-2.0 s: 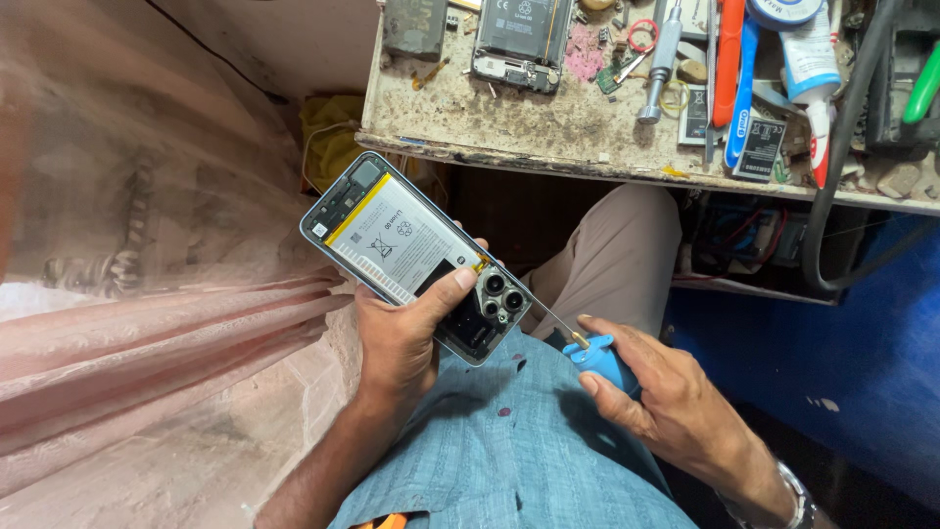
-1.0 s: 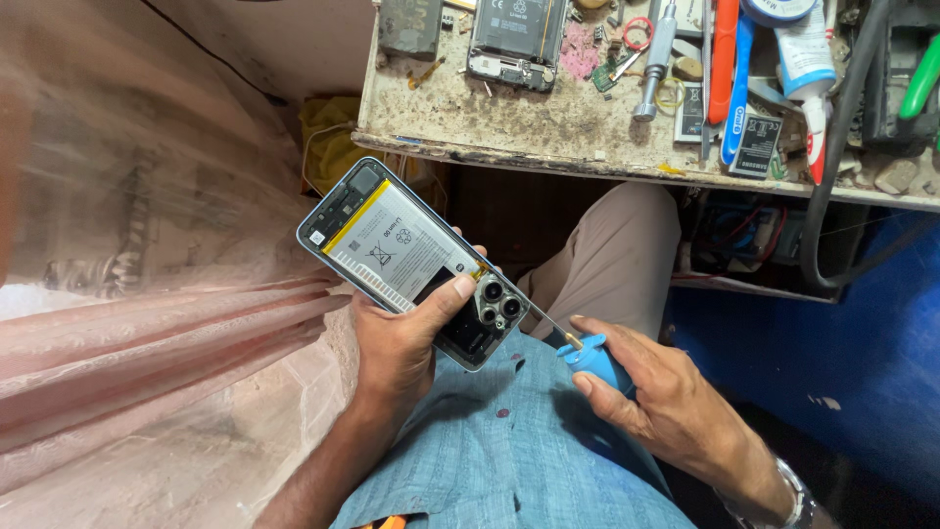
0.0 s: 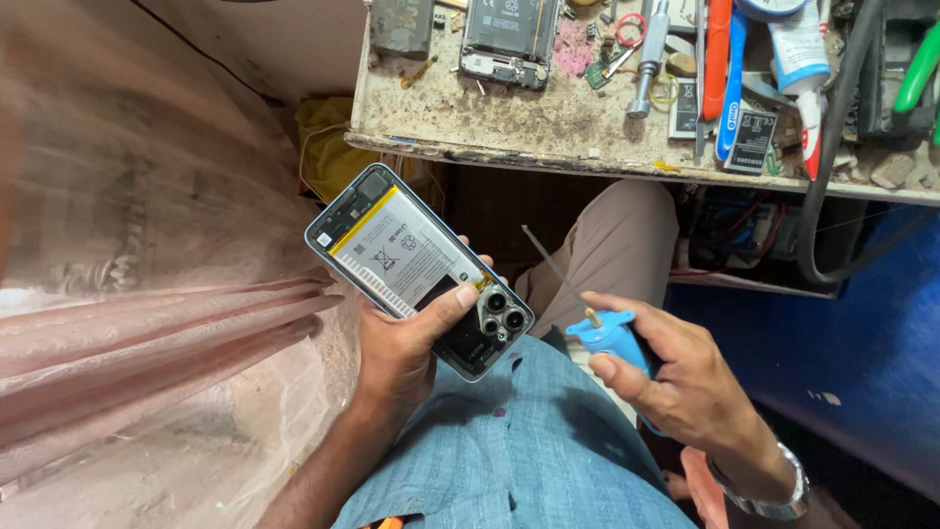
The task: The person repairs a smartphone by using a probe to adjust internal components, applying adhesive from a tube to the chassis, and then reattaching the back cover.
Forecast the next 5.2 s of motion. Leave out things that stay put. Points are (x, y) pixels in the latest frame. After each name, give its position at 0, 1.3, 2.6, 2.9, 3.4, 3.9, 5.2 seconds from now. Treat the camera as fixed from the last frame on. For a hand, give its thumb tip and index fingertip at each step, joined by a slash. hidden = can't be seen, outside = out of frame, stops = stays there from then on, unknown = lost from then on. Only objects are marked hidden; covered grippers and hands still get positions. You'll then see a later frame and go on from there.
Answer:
smartphone with exposed white battery: (419, 272) (524, 60) (529, 31) (529, 31) (529, 31) (531, 53) (492, 270)
blue electric probe tool: (620, 353) (617, 196) (638, 320) (684, 329) (689, 327) (626, 178) (677, 282)
left hand: (470, 294)/(454, 243) (512, 102)/(464, 84) (515, 254)/(518, 214) (448, 206)/(439, 185) (519, 98)/(468, 69) (521, 106)/(467, 46) (510, 245)/(513, 200)
right hand: (592, 364)/(589, 304) (571, 154)/(612, 125) (613, 361)/(604, 319) (648, 361)/(630, 316) (643, 327)/(642, 282) (575, 155)/(619, 113) (641, 301)/(645, 231)

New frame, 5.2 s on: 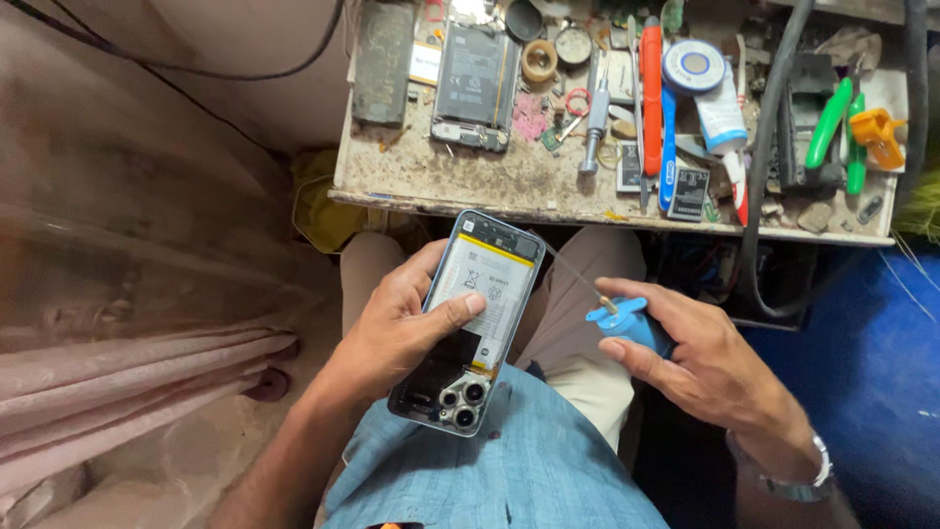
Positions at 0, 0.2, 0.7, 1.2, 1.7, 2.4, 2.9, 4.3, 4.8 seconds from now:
smartphone with exposed white battery: (468, 322) (456, 361) (427, 401) (419, 406) (417, 408) (487, 322) (476, 314) (469, 317) (459, 340)
blue electric probe tool: (637, 332) (643, 325) (650, 354) (652, 353) (652, 357) (611, 394) (511, 388) (503, 394) (595, 389)
left hand: (483, 301)/(488, 257) (479, 344)/(501, 302) (457, 402)/(497, 367) (450, 411)/(489, 367) (445, 416)/(483, 374) (482, 302)/(489, 268) (411, 282)/(449, 226) (405, 288)/(436, 226) (438, 299)/(420, 242)
right hand: (607, 349)/(608, 285) (614, 351)/(614, 283) (631, 389)/(613, 321) (633, 389)/(607, 321) (631, 393)/(607, 324) (590, 373)/(574, 320) (493, 386)/(505, 332) (476, 400)/(496, 336) (567, 407)/(567, 337)

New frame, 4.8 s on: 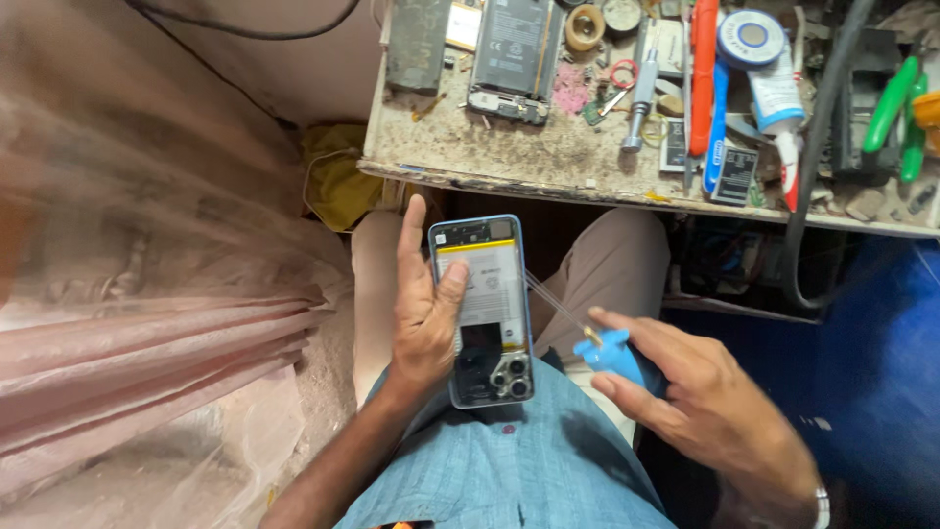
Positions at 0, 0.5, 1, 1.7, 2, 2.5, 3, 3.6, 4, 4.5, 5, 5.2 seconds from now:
smartphone with exposed white battery: (482, 312) (495, 333) (471, 328) (488, 335) (477, 339) (482, 342) (490, 343) (486, 350) (489, 352) stops
blue electric probe tool: (623, 367) (636, 353) (686, 346) (675, 345) (684, 316) (657, 295) (630, 312) (653, 295) (652, 294) (645, 295) (668, 304) (667, 308)
left hand: (463, 267)/(444, 208) (494, 304)/(503, 309) (466, 295)/(477, 300) (489, 311)/(493, 308) (487, 304)/(488, 306) (500, 322)/(499, 308) (499, 317)/(501, 306) (496, 323)/(497, 312) stops
right hand: (594, 385)/(595, 313) (603, 377)/(585, 323) (664, 367)/(640, 327) (649, 366)/(643, 326) (657, 336)/(640, 288) (632, 323)/(619, 254) (607, 339)/(600, 270) (630, 319)/(615, 253) (628, 319)/(610, 253) (618, 317)/(603, 255) (645, 328)/(631, 260) (646, 332)/(630, 264)

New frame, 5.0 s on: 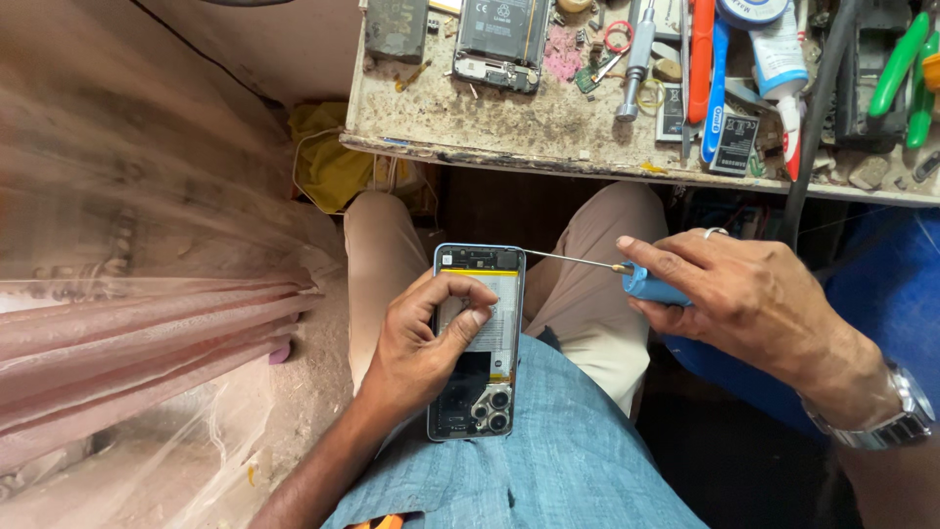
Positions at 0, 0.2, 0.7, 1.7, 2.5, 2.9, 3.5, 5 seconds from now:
smartphone with exposed white battery: (476, 341) (478, 344) (473, 343) (468, 325) (471, 333) (470, 334) (445, 322) (487, 251)
blue electric probe tool: (661, 285) (661, 289) (635, 292) (623, 310) (639, 321) (643, 322) (680, 327) (695, 109)
left hand: (484, 314)/(488, 304) (485, 314)/(486, 304) (479, 314)/(483, 304) (475, 299)/(477, 294) (481, 311)/(479, 304) (481, 314)/(477, 305) (454, 299)/(451, 296) (433, 234)/(446, 226)
right hand: (638, 310)/(623, 240) (638, 314)/(622, 245) (610, 317)/(604, 247) (597, 350)/(574, 276) (618, 361)/(592, 290) (621, 363)/(599, 291) (667, 362)/(640, 288) (554, 272)/(522, 244)

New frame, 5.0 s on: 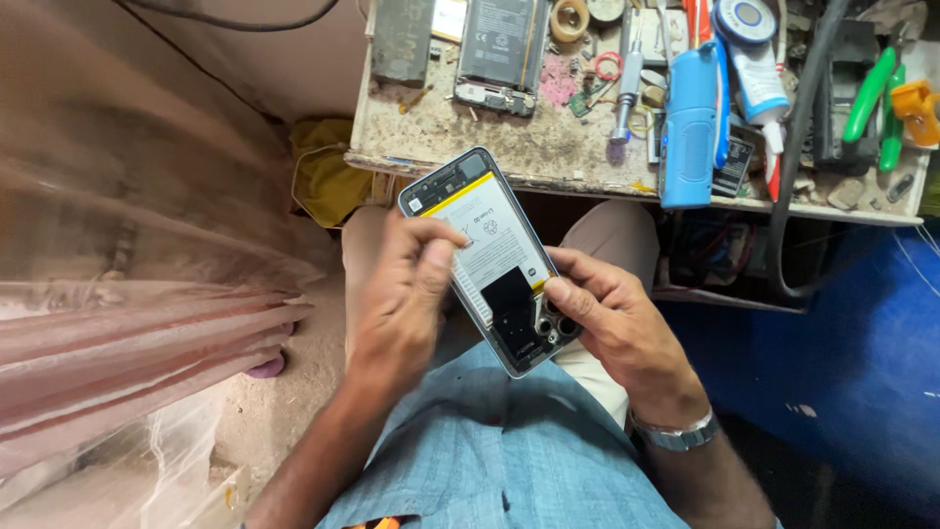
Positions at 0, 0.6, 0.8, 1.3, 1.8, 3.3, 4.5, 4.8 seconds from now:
smartphone with exposed white battery: (489, 263) (489, 277) (479, 281) (471, 255) (477, 256) (503, 342) (511, 179) (512, 95)
left hand: (438, 246)/(451, 238) (361, 269)/(359, 238) (423, 257)/(431, 234) (409, 252)/(407, 217) (407, 257)/(402, 218) (487, 317)/(511, 298) (450, 184)/(474, 176) (456, 110)/(474, 105)
right hand: (555, 284)/(523, 257) (557, 284)/(521, 266) (570, 256)/(522, 255) (581, 278)/(549, 243) (584, 279)/(546, 247) (561, 255)/(533, 236) (665, 195)/(686, 162) (656, 172)/(734, 111)

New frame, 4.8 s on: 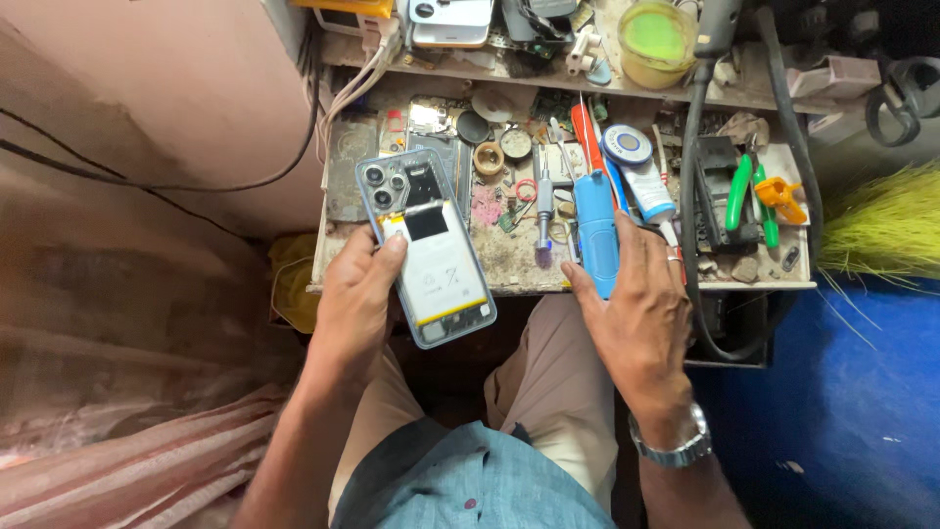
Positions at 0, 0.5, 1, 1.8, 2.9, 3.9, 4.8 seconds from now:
smartphone with exposed white battery: (426, 247) (431, 212) (412, 210) (425, 198) (430, 209) stops
blue electric probe tool: (596, 235) (650, 278) (628, 168) (815, 229) hidden hidden hidden
white and blue adhesive tube: (648, 191) (648, 191) (648, 191) (648, 191) (648, 191) (648, 191) (702, 204)
left hand: (399, 240)/(415, 232) (414, 211)/(411, 197) (395, 215)/(354, 180) (404, 215)/(377, 191) (375, 255)/(355, 267) (369, 345)/(358, 326) unknown
right hand: (576, 267)/(625, 215) (658, 290)/(671, 252) (641, 178)/(656, 130) (859, 247)/(848, 168) unknown

